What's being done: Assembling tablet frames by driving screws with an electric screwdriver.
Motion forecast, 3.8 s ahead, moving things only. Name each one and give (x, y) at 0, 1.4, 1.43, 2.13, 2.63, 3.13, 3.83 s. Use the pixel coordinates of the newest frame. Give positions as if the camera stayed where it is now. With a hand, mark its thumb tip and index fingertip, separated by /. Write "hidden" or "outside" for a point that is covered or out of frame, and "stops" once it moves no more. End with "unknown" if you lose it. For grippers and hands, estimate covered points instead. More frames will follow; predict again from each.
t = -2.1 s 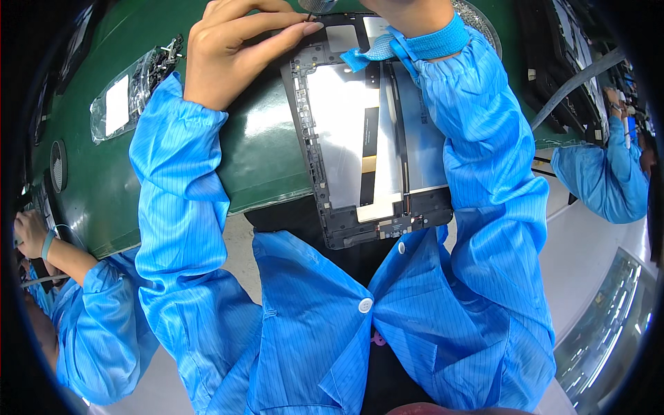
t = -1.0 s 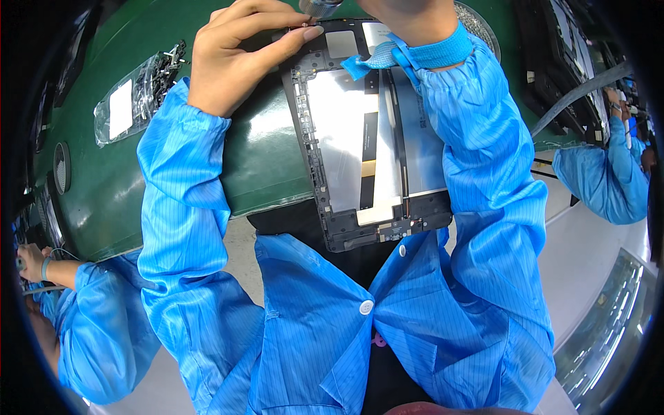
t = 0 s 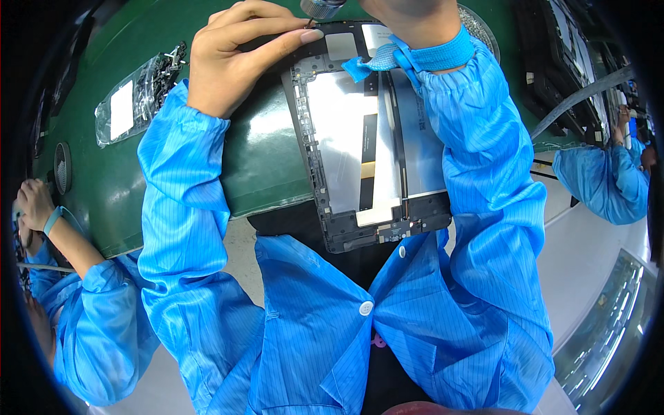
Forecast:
electric screwdriver: (325, 7) outside outside (291, 23) (287, 29) (296, 1) outside
left hand: (294, 42)/(301, 27) (267, 24)/(273, 7) (259, 19)/(267, 8) (287, 29)/(288, 28) (282, 28)/(283, 27) (279, 31)/(278, 30) (284, 36)/(286, 30)

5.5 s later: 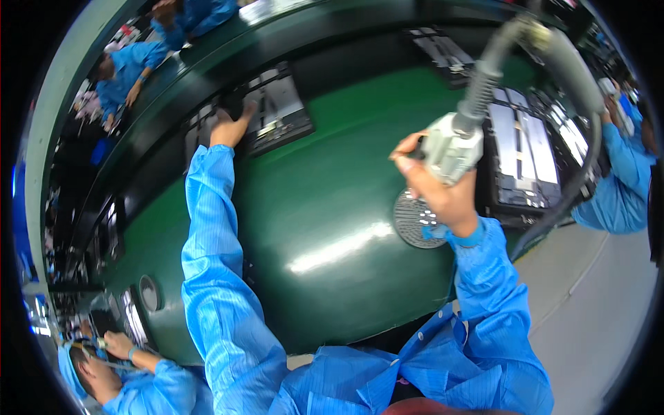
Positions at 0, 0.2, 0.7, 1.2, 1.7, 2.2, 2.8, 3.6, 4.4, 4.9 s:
electric screwdriver: (452, 147) (414, 157) (435, 146) (472, 144) (434, 178) (439, 205) (430, 216) (429, 217) (431, 214) (340, 246)
black tablet frame with silver panel: (204, 130) (214, 145) hidden hidden hidden hidden hidden hidden hidden hidden
black tablet frame with silver panel: (272, 107) (267, 113) (299, 219) (360, 300) stops
small thin metal bracket: hidden hidden hidden hidden hidden (260, 217) (245, 214) (249, 207) (264, 208) (300, 231)
left hand: (249, 110)/(221, 111) (262, 113)/(237, 124) (245, 207)/(214, 190) (303, 301)/(292, 294) (221, 245)/(215, 244) (257, 227)/(253, 214) (252, 222)/(248, 207) (250, 221)/(245, 206) (258, 222)/(254, 209) (284, 239)/(286, 232)
right hand: (402, 162)/(403, 149) (388, 177)/(389, 161) (395, 139)/(392, 136) (445, 135)/(427, 117) (414, 152)/(407, 139) (423, 177)/(414, 178) (413, 190)/(401, 188) (413, 189)/(404, 189) (417, 188)/(405, 184) (298, 210)/(292, 208)

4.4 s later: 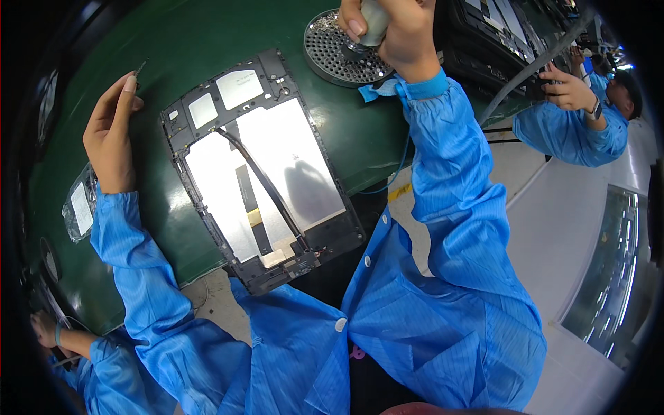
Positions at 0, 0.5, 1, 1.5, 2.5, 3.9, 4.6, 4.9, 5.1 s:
electric screwdriver: (371, 21) (211, 40) (137, 100) (144, 105) (149, 117) outside outside outside outside
black tablet frame with silver panel: (262, 169) (262, 169) (262, 169) (262, 169) (262, 169) (217, 172) (136, 10) (118, 7) hidden
small thin metal bracket: (140, 68) (180, 88) (187, 97) (186, 96) hidden hidden hidden hidden hidden
left hand: (129, 86)/(130, 75) (158, 101)/(164, 95) (171, 106)/(173, 99) (168, 108)/(168, 103) (166, 106)/(171, 105) (203, 224)/(189, 221) (83, 58)/(74, 68) outside/(147, 9) outside
right hand: outside outside (83, 59)/(85, 67) (88, 60)/(89, 65) (90, 64)/(93, 71) outside outside outside outside

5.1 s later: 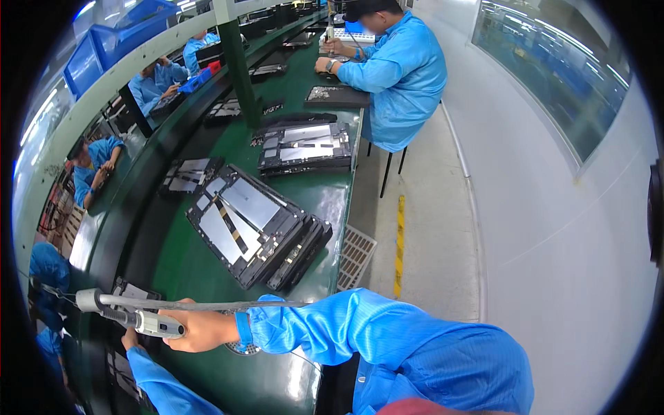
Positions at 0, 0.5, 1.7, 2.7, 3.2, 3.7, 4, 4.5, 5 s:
electric screwdriver: (156, 325) (173, 259) (208, 307) (230, 337) (232, 338) (230, 339) (230, 336) (208, 335) (206, 414)
black tablet frame with silver panel: (135, 299) (169, 369) (283, 401) stops
small thin metal bracket: hidden hidden hidden (177, 408) (177, 402) (179, 400) (182, 394) (207, 390) (215, 390)
left hand: (122, 310)/(128, 320) (156, 390)/(160, 384) outside (187, 410)/(175, 405) (188, 410)/(175, 403) (188, 409)/(179, 402) (189, 407)/(181, 399) (208, 402)/(205, 396) (215, 400)/(211, 393)
right hand: (171, 341)/(158, 325) (165, 290)/(166, 297) (176, 303)/(170, 301) (202, 336)/(203, 341) (202, 335)/(205, 340) (204, 337)/(204, 340) (202, 336)/(198, 336) (189, 344)/(186, 347) (170, 414)/outside

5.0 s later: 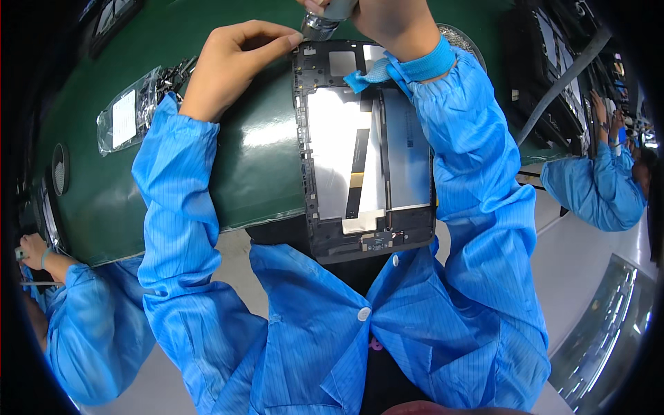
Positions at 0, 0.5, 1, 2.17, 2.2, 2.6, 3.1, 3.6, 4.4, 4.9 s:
electric screwdriver: (332, 12) (305, 25) (294, 39) (295, 27) (297, 27) (296, 11) outside (308, 15) (296, 37) (298, 42)
left hand: (290, 44)/(292, 39) (286, 50)/(286, 44) (276, 48)/(277, 45) (283, 49)/(282, 45) (284, 51)/(283, 46) (279, 46)/(280, 44) (282, 51)/(281, 47) (288, 46)/(290, 37) (276, 44)/(276, 42) (285, 47)/(286, 48)

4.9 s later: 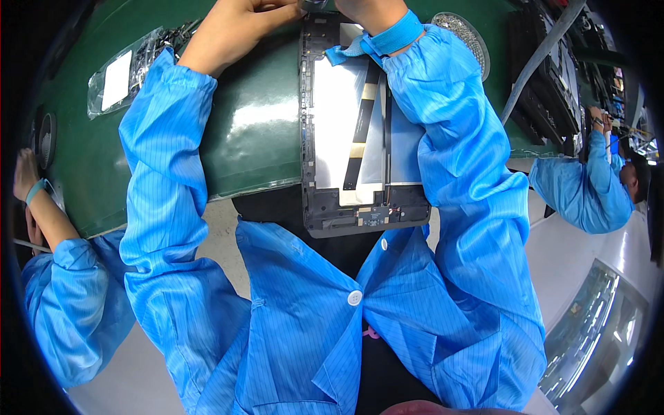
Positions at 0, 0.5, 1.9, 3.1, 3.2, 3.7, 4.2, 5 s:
electric screwdriver: (314, 4) outside outside outside outside outside (317, 0) outside

